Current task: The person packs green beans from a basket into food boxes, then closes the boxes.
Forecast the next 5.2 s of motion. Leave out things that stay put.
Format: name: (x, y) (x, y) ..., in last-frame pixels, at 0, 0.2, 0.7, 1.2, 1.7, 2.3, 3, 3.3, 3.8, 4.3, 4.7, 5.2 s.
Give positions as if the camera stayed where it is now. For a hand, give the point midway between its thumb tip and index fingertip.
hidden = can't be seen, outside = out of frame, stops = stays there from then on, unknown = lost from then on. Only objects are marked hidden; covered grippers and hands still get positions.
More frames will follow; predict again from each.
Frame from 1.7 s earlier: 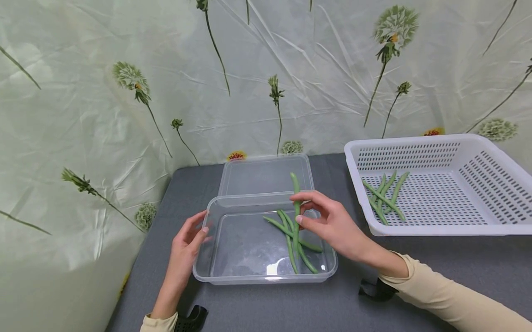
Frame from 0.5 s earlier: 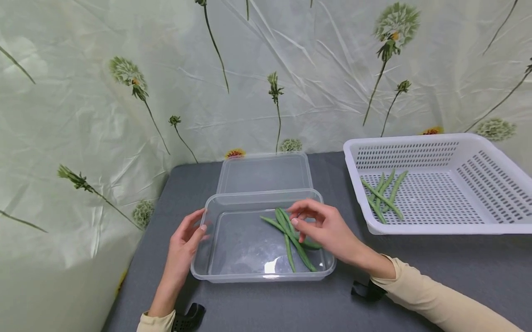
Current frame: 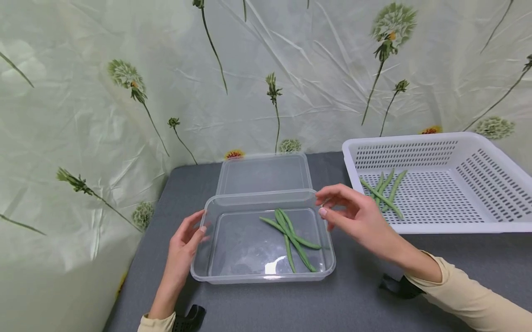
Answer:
green bean: (394, 188) (394, 188) (394, 188) (394, 188) (394, 188) (398, 191) (398, 193) (400, 189) (402, 184) (407, 171) (407, 167) (396, 155)
right hand: (318, 208) (334, 200) (372, 179) (398, 159) (404, 168) (410, 176) (411, 181) (411, 177) (419, 169) (415, 152) (411, 141) (405, 128)

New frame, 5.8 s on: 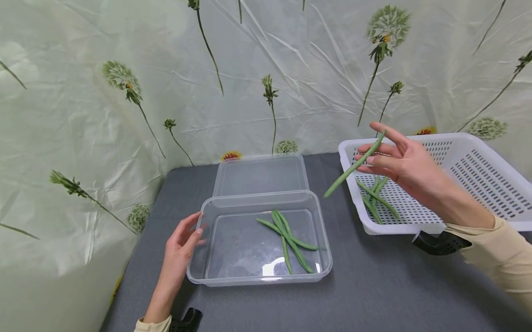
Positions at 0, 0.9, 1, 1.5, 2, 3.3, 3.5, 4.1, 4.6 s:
green bean: (357, 165) (306, 200) (301, 205) (282, 234) (280, 241) (269, 252) stops
right hand: (369, 140) (303, 181) (298, 185) (272, 218) (272, 220) (353, 187) (368, 177) (369, 172) (368, 184)

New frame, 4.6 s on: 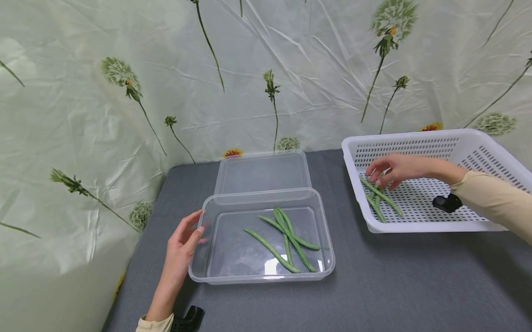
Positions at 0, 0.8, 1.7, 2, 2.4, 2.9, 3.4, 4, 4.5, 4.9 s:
green bean: (382, 196) (381, 193) (389, 176) (388, 171) (381, 175) (351, 186) (317, 203) (293, 221) (282, 230) (275, 247)
right hand: (372, 181) (370, 185) (380, 167) (380, 161) (375, 166) (347, 178) (313, 197) (288, 216) (276, 232) (275, 225)

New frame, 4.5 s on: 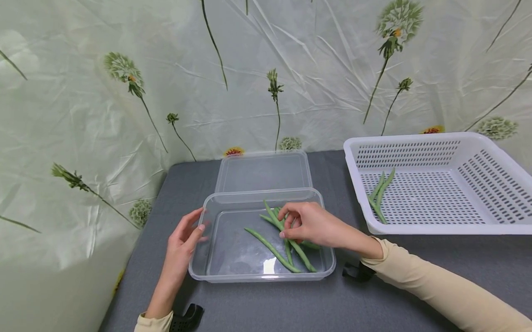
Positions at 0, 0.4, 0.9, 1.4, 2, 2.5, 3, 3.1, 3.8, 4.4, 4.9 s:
green bean: (283, 230) (275, 247) stops
green bean: (377, 208) (377, 208) (377, 208) (377, 208) (377, 208) (377, 208) (377, 208) (377, 208) (374, 206) (381, 203) (385, 186)
right hand: (277, 231) (276, 224) (292, 220) (331, 204) (369, 173) (364, 175) (367, 189) (367, 190) (364, 194) (370, 191) (377, 175)

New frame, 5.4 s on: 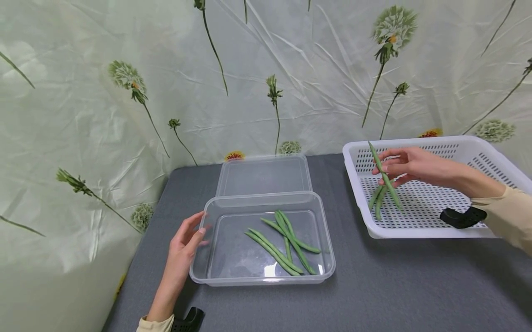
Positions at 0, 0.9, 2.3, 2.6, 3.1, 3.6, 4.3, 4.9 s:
green bean: (386, 178) (367, 175) (290, 233) (291, 239) (286, 252) stops
right hand: (379, 166) (364, 166) (279, 229) (278, 233) (277, 232) (291, 231) (363, 200) (394, 171)

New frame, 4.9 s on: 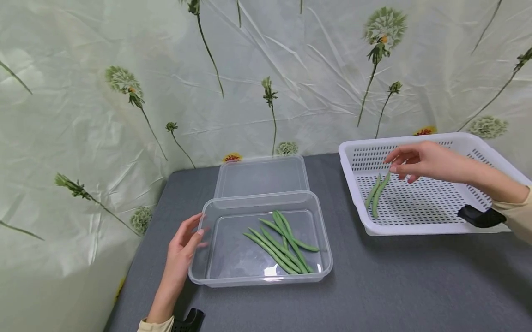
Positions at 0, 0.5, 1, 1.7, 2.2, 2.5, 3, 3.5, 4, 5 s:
green bean: (377, 193) (377, 193) (377, 193) (375, 197) (372, 197) (368, 194) (365, 194) (363, 194) (369, 186) (368, 167)
right hand: (389, 168) (395, 170) (397, 176) (384, 179) (380, 175) (371, 172) (360, 174) (359, 177) (359, 169) (366, 157)

